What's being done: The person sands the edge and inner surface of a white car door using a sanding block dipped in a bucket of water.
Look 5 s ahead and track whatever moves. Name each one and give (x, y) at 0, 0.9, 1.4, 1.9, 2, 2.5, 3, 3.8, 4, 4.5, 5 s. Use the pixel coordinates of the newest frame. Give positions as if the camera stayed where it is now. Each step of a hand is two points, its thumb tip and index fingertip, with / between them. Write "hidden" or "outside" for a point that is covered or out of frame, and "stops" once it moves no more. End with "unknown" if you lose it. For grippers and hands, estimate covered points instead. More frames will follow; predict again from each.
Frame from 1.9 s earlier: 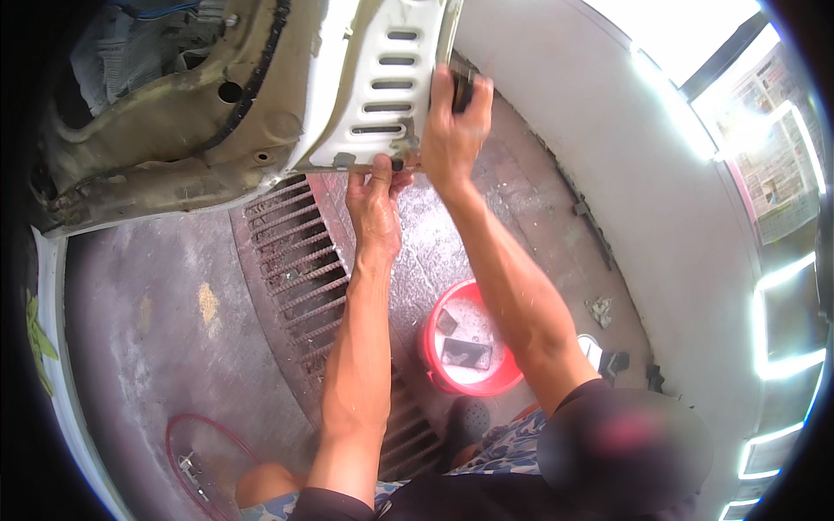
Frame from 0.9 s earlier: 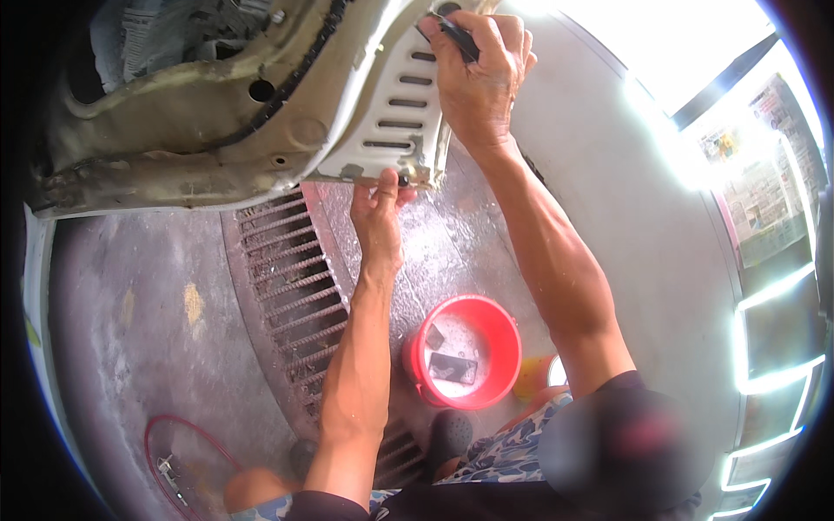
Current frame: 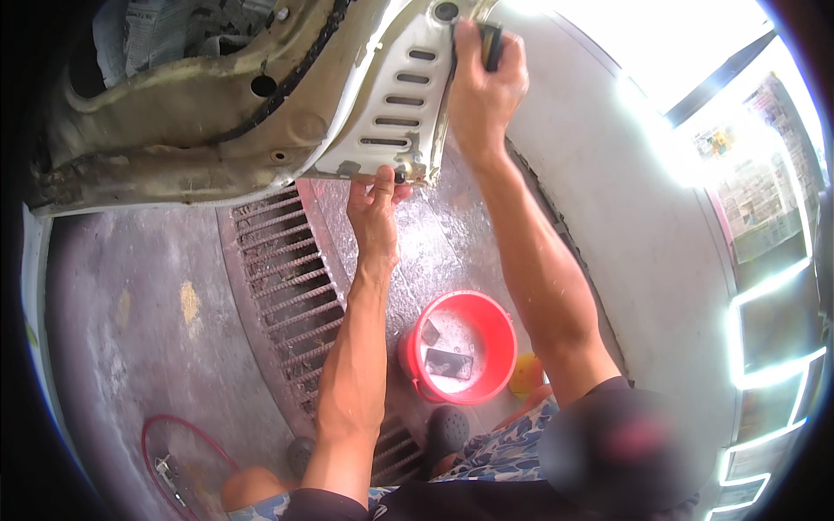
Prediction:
small black and yellow sanding block: (490, 46) (496, 23) (482, 19) (477, 57) (487, 43) (466, 68) (459, 75) (548, 17) outside (472, 304) (440, 301)
red plastic bucket: (460, 348) (460, 348) (460, 348) (460, 348) (460, 348) (460, 348) (460, 348) (460, 348) (460, 348) (475, 348) (440, 322)
left hand: (386, 167)/(385, 161) (384, 171)/(384, 164) (387, 169)/(385, 161) (384, 170)/(382, 160) (380, 170)/(378, 157) (382, 170)/(370, 155) (376, 177)/(367, 165) (366, 176)/(366, 164) (372, 180)/(372, 170) (439, 318)/(423, 318) (400, 281)/(393, 272)
right hand: (465, 18)/(472, 36) (455, 12)/(479, 18) (470, 10)/outside (442, 41)/(465, 44) (456, 30)/(477, 36) (441, 52)/(459, 58) (433, 60)/(454, 66) (551, 2)/(536, 8) outside (477, 314)/(476, 310) (412, 319)/(409, 314)

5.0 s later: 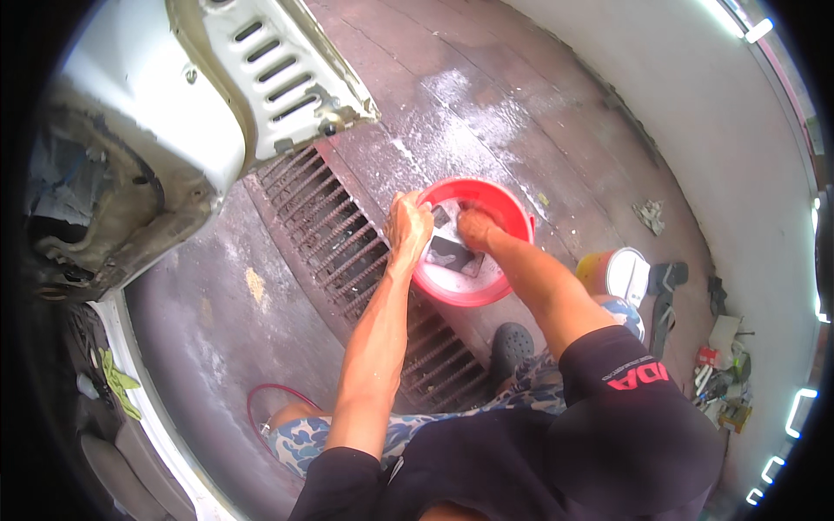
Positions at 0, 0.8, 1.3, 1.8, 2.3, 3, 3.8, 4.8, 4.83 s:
small black and yellow sanding block: (476, 216) (446, 215) hidden hidden hidden (440, 207) (448, 201) (365, 92) (364, 91)
red plastic bucket: (470, 242) (450, 227) stops
left hand: (427, 205)/(420, 197) (441, 212)/(448, 221) (458, 210)/(462, 226) (460, 214)/(462, 219) (463, 218)/(464, 228) (446, 212)/(433, 210) (452, 201)/(438, 190) (401, 131)/(368, 110) (392, 130)/(362, 114)
right hand: (466, 234)/(466, 229) (449, 200)/(450, 213) (483, 219)/(492, 217) outside/(357, 34) (363, 106)/(301, 88) (350, 109)/(298, 78) (318, 56)/(284, 5) (373, 96)/(363, 80) (373, 96)/(365, 80)

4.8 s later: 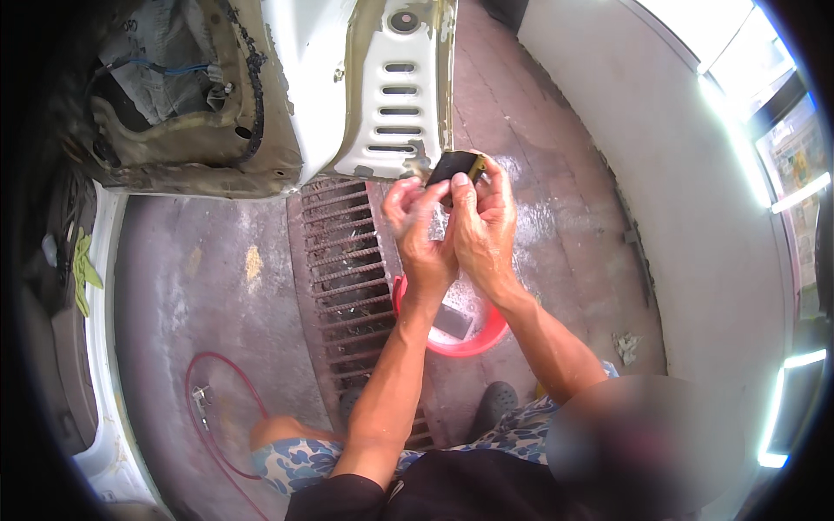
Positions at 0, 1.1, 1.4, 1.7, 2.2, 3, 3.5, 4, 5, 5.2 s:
small black and yellow sanding block: (455, 169) (441, 68) (440, 60) (448, 45) (447, 39) (443, 55) (423, 24) (409, 7) (436, 70) (438, 73)
left hand: (459, 210)/(444, 187) (386, 162)/(398, 174) (384, 164)/(396, 176) (387, 168)/(401, 177) (387, 167)/(403, 171) (389, 169)/(405, 173) (380, 179)/(391, 171) (385, 181)/(395, 174) (403, 173)/(407, 168) (396, 178)/(403, 177)
right hand: (462, 178)/(459, 159) (436, 59)/(443, 41) (432, 52)/(441, 40) (436, 33)/(445, 21) (434, 36)/(445, 24) (431, 44)/(441, 29) (415, 31)/(433, 19) (407, 40)/(424, 32) (424, 58)/(438, 41) (424, 56)/(436, 37)

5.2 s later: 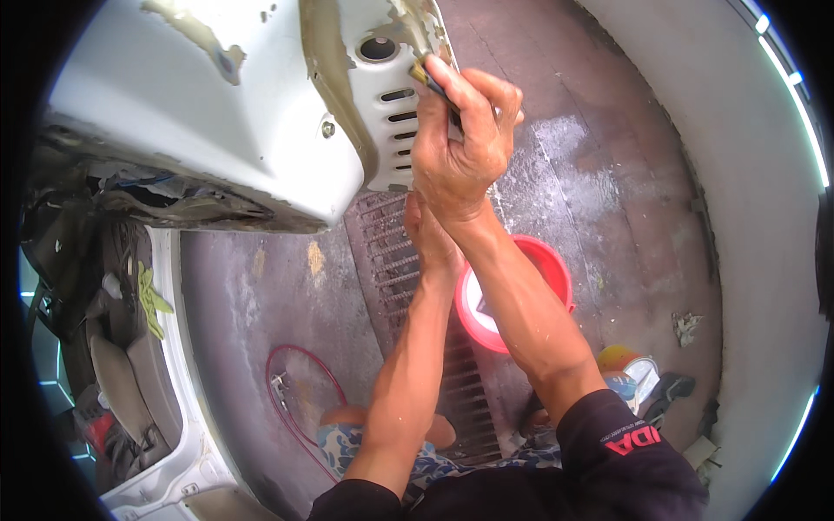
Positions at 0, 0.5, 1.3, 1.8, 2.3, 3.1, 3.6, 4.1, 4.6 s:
small black and yellow sanding block: (438, 91) (425, 63) outside outside outside (493, 51) (503, 284) (518, 279) (512, 252)
left hand: (430, 186)/(439, 179) (422, 180)/(435, 168) (425, 179)/(439, 176) (437, 167)/(440, 164) (438, 169)/(441, 166) (428, 162)/(432, 156) (509, 260)/(508, 260) (519, 284)/(508, 273) (538, 289)/(519, 276)
right hand: (418, 70)/(421, 50) (405, 54)/(412, 34) (519, 275)/(526, 265) outside outside (502, 66)/(508, 54) (521, 270)/(519, 271) (532, 276)/(526, 270) (530, 259)/(509, 259)

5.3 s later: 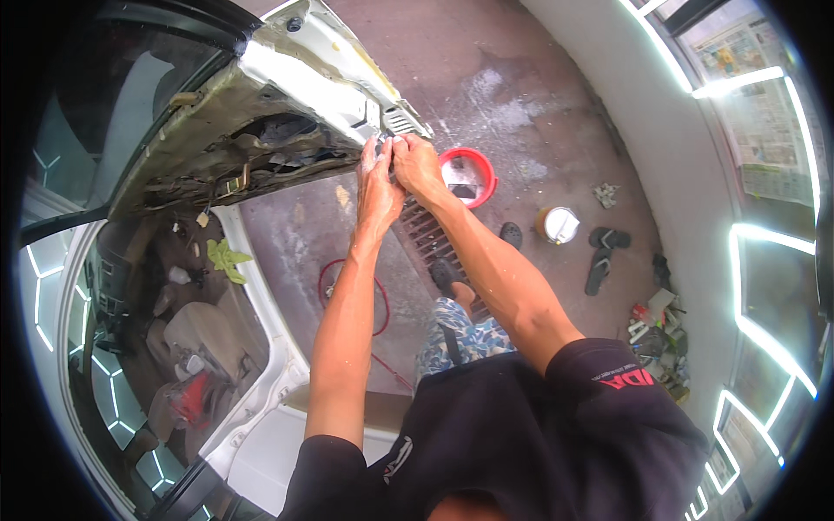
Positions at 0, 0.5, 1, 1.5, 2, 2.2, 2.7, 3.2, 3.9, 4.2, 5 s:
small black and yellow sanding block: (388, 147) (409, 159) (420, 138) (406, 131) (411, 135) (405, 115) (342, 66) (344, 63) (335, 55) (347, 71) (340, 63)
left hand: (403, 169)/(389, 138) (398, 159)/(393, 148) (431, 155)/(399, 128) (412, 134)/(407, 134) (415, 124)/(410, 124) (402, 111)/(392, 116) (352, 47)/(325, 68) (360, 43)/(331, 74) (350, 35)/(328, 58) (356, 46)/(334, 68) (355, 39)/(331, 66)
right hand: (400, 137)/(396, 140) (406, 152)/(412, 145) (415, 122)/(428, 126) (406, 119)/(409, 117) (402, 64)/(406, 60) (350, 28)/(362, 18) (306, 28)/(305, 24) (306, 28)/(305, 23) (303, 28)/(303, 23) (305, 28)/(306, 20) (303, 27)/(309, 20)

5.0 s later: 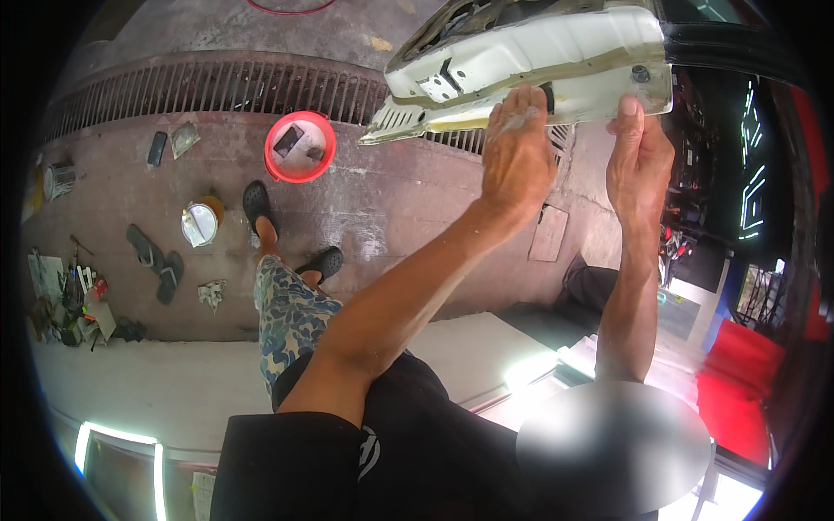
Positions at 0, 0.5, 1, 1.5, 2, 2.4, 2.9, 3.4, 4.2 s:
small black and yellow sanding block: (540, 100) (532, 108) (533, 104) (536, 101) (562, 103) (540, 103) (515, 101) (487, 125) (453, 129)
left hand: (548, 133)/(545, 92) (536, 142)/(539, 95) (537, 137)/(541, 93) (537, 125)/(539, 91) (552, 131)/(553, 94) (545, 134)/(545, 93) (533, 127)/(532, 93) (489, 148)/(487, 117) (465, 144)/(473, 122)
right hand: (625, 99)/(611, 118) (622, 94)/(612, 114) (624, 95)/(612, 119) (627, 101)/(612, 122) (630, 103)/(612, 117) (631, 103)/(612, 120) (628, 98)/(612, 122) (602, 106)/(607, 141) (659, 41)/(647, 72)

